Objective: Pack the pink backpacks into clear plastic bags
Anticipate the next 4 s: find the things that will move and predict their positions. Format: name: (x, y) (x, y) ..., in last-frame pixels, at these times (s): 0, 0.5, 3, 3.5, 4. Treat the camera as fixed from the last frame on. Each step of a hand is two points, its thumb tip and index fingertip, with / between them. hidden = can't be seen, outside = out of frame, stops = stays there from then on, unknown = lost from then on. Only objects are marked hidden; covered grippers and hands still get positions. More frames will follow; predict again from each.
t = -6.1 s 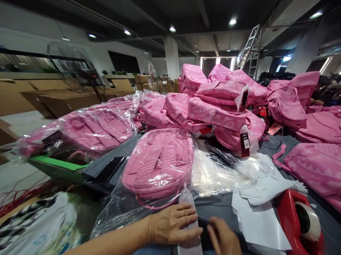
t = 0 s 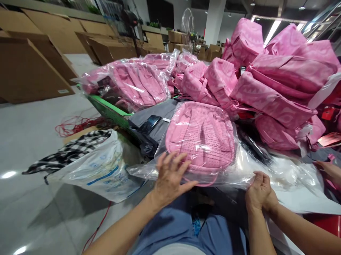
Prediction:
left hand: (192, 175)/(186, 162) (190, 173)/(186, 172) unknown

